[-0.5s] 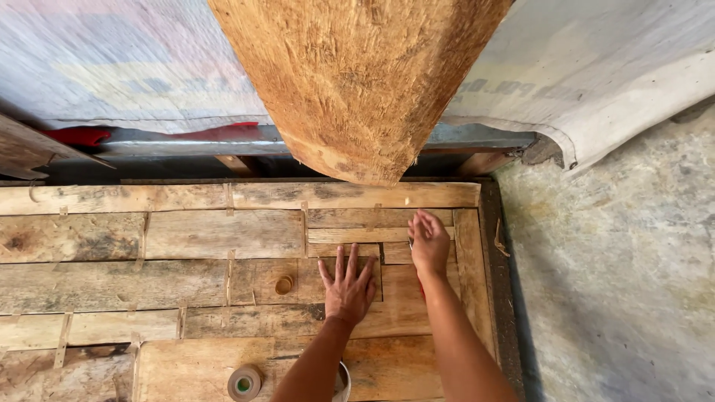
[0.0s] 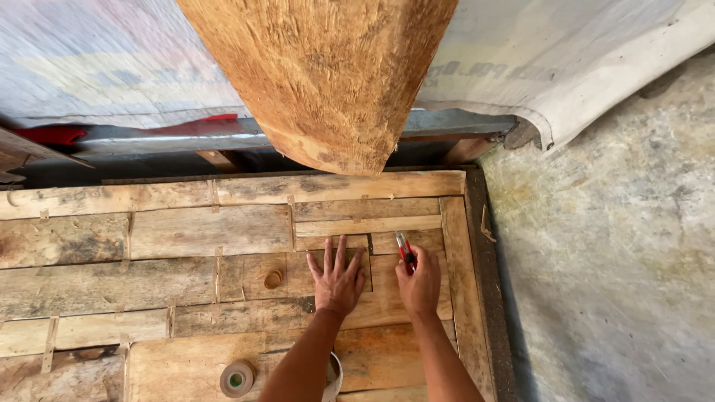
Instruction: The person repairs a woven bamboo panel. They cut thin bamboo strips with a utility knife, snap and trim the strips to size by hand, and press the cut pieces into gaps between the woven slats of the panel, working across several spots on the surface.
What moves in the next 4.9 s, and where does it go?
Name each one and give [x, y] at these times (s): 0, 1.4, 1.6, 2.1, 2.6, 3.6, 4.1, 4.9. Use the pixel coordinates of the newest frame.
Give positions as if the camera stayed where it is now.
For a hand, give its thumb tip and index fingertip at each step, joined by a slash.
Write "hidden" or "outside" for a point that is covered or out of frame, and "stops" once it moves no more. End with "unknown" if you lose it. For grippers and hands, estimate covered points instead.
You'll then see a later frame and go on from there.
red utility knife: [406, 252] [389, 262] [394, 263] [399, 264] [457, 274] [409, 295] [407, 295] [454, 270]
left hand: [362, 270]/[361, 246] [363, 274]/[370, 244] [363, 273]/[370, 245] [365, 273]/[372, 244] [366, 272]/[373, 243] [372, 268]/[370, 242] [384, 275]/[368, 241] [384, 272]/[370, 239]
right hand: [400, 262]/[412, 247] [388, 273]/[395, 250] [391, 274]/[399, 252] [396, 273]/[404, 252] [450, 280]/[465, 265] [408, 309]/[414, 286] [406, 309]/[412, 286] [450, 282]/[461, 263]

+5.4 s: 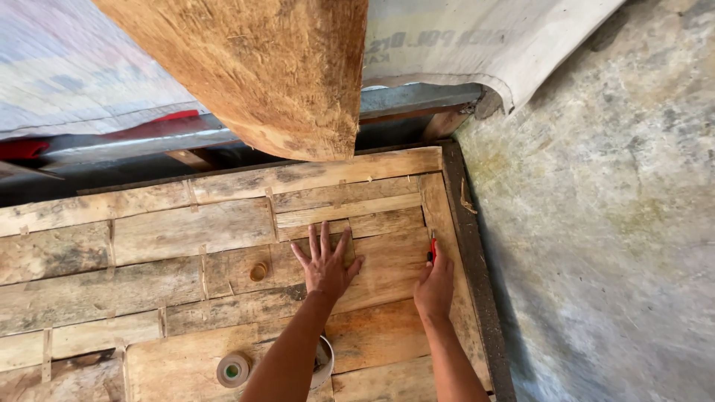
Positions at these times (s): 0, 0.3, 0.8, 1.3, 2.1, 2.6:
red utility knife: [431, 250] [432, 251] [418, 224] [413, 225] [428, 221] [428, 223]
right hand: [430, 262]/[437, 242] [428, 262]/[436, 244] [416, 236]/[424, 216] [413, 241]/[417, 214] [426, 234]/[435, 215] [426, 234]/[435, 217]

